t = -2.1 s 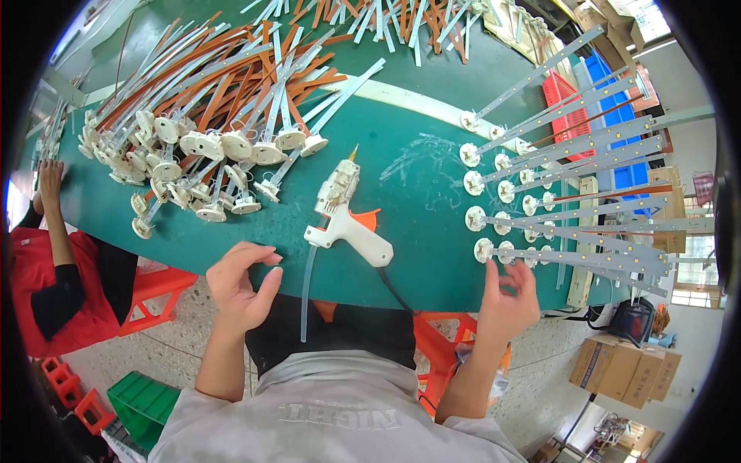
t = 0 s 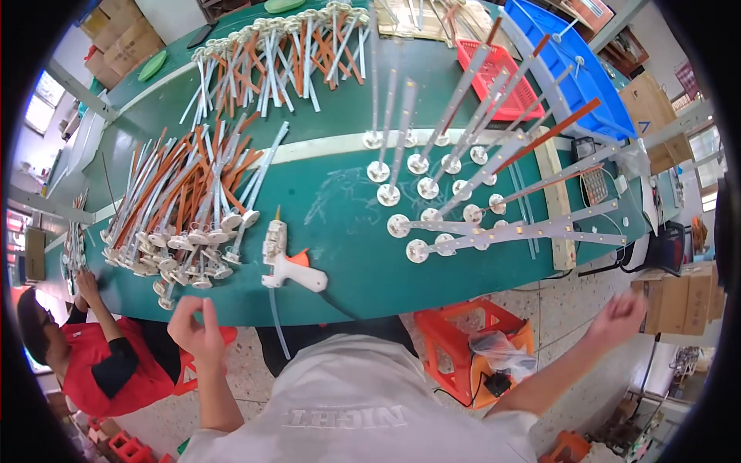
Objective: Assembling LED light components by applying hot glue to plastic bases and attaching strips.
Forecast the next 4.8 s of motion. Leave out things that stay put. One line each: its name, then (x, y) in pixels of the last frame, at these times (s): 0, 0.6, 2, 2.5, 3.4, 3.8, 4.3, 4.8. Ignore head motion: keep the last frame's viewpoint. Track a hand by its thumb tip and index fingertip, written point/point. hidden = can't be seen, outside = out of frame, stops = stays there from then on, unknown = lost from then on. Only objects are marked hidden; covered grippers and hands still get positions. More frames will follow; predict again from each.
bunch of LED strips with bases: (446, 127) (446, 127) (482, 130) (481, 117) (405, 37) (357, 37) (341, 53) hidden
left hand: (214, 301)/(212, 306) (242, 262)/(234, 241) (477, 180)/(472, 92) (496, 147)/(490, 109) (427, 11)/(428, 24) (369, 47)/(369, 42) (340, 54)/(351, 52) (329, 107)/(351, 96)
right hand: (631, 296)/(627, 303) (549, 177)/(552, 118) (491, 167)/(482, 88) (480, 140)/(472, 95) (648, 231)/(652, 222) (592, 310)/(592, 313) (575, 312)/(576, 312) (551, 316)/(549, 316)

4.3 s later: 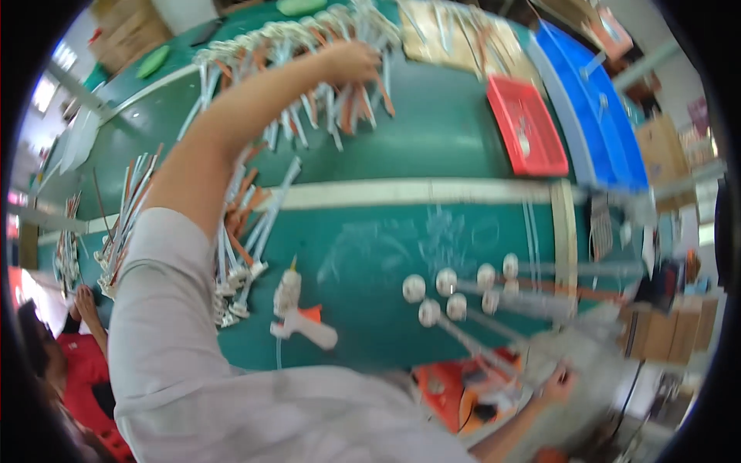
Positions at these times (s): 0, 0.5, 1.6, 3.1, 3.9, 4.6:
left hand: (359, 75)/(371, 73) (348, 155)/(374, 146) outside outside outside outside
right hand: (566, 362)/(568, 361) (544, 366)/(542, 365) (519, 311)/(514, 318) (524, 308)/(521, 316) (521, 308)/(518, 315) (454, 350)/(455, 354)

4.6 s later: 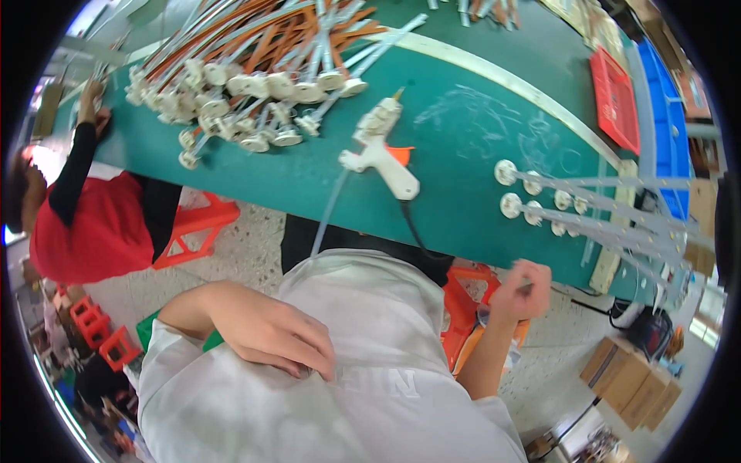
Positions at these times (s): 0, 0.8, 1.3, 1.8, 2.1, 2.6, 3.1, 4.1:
white hot glue gun: (380, 152) (456, 155) (434, 236) (409, 251) (410, 257) (409, 254) (402, 260) (402, 259)
LED strip with round white base: hidden hidden (386, 71) (374, 123) (331, 119) (380, 156) (391, 164) (399, 152)
left hand: (305, 372)/(337, 371) (265, 100)/(257, 75) (277, 162)/(275, 118) (282, 185)/(292, 139) (266, 171)/(306, 142) (300, 211)/(298, 148) (286, 216)/(295, 146) (293, 210)/(299, 150)
right hand: (523, 254)/(523, 259) (425, 189)/(429, 155) (410, 261)/(404, 248) (391, 272)/(383, 244) (400, 273)/(390, 244) (403, 273)/(401, 225) (394, 275)/(384, 254) (398, 280)/(390, 257)

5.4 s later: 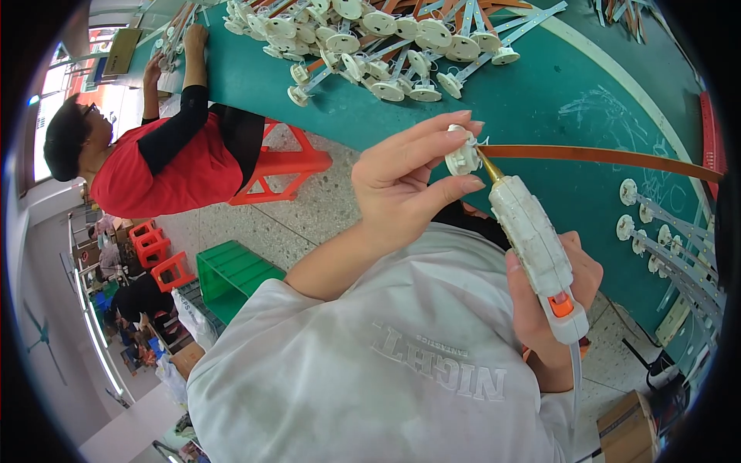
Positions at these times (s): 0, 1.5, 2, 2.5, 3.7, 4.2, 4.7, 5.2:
white hot glue gun: (534, 247) (533, 258) (587, 153) (555, 130) stops
LED strip with round white base: (573, 153) (507, 37) (528, 23) (561, 56) (684, 137) (654, 40) (656, 48) (651, 29)
left hand: (475, 191)/(468, 134) (407, 145)/(427, 98) (439, 120)/(451, 92) (460, 128)/(481, 106) (453, 146)/(442, 151) (460, 151)/(448, 147) unknown
right hand: (523, 266)/(524, 241) (522, 268)/(526, 252) (582, 158)/(601, 156) (591, 150)/(603, 136) (622, 122)/(629, 122) (624, 55)/(630, 60) (624, 65)/(629, 68) (624, 46)/(630, 51)

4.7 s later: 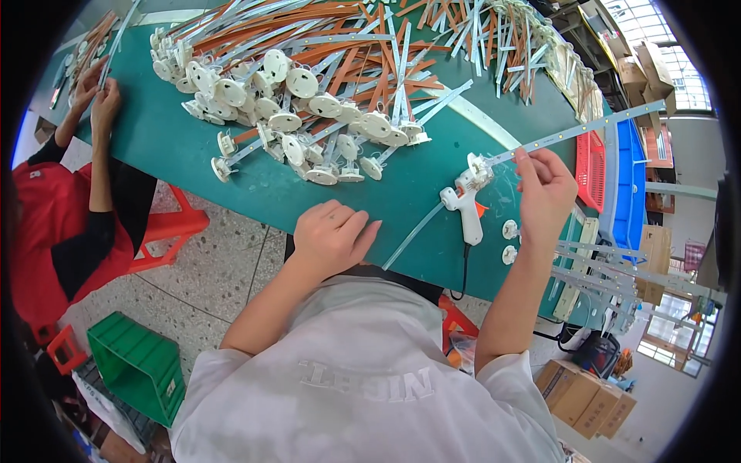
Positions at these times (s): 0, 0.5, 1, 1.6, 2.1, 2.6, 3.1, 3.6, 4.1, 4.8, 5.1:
white hot glue gun: (465, 203) (465, 203) (465, 203) (465, 203) (471, 204) (462, 196) (490, 258) (474, 262) (460, 269) stops
LED strip with round white base: (556, 138) (549, 105) (539, 108) stops
LED strip with round white base: hidden hidden hidden (444, 90) (462, 135) (381, 124) (363, 131) (429, 169) (433, 189) (437, 199) (434, 193)
right hand: (524, 150)/(526, 150) (519, 119)/(522, 121) (506, 130)/(514, 136) (433, 109)/(432, 121) (479, 220)/(498, 193) (469, 217)/(477, 189) (482, 301)/(465, 263) (466, 303)/(458, 279) (455, 306)/(448, 288) stops

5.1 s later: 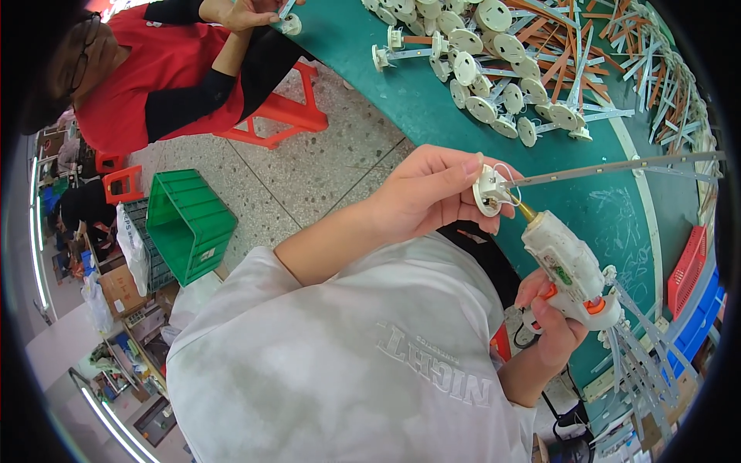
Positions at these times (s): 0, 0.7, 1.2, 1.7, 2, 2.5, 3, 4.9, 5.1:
white hot glue gun: (567, 270) (564, 270) (560, 271) (561, 279) (558, 286) (556, 323) (549, 327) (561, 295) (560, 296)
LED strip with round white base: (591, 170) (591, 179) (591, 165) (586, 220) (565, 293) (507, 350) (499, 347) (540, 312) (535, 337)
left hand: (477, 158)/(515, 174) (468, 166)/(512, 178) (464, 152)/(515, 185) (470, 160)/(516, 199) (480, 170)/(512, 226) (461, 252)/(502, 250) (456, 263)/(496, 256) (469, 215)/(504, 218) (464, 227)/(499, 223)
right hand: (544, 303)/(551, 277) (543, 304)/(548, 281) (541, 308)/(547, 283) (542, 318)/(547, 293) (536, 323)/(542, 299) (541, 351)/(546, 314) (532, 354)/(550, 305) (542, 330)/(563, 283) (544, 328)/(561, 293)

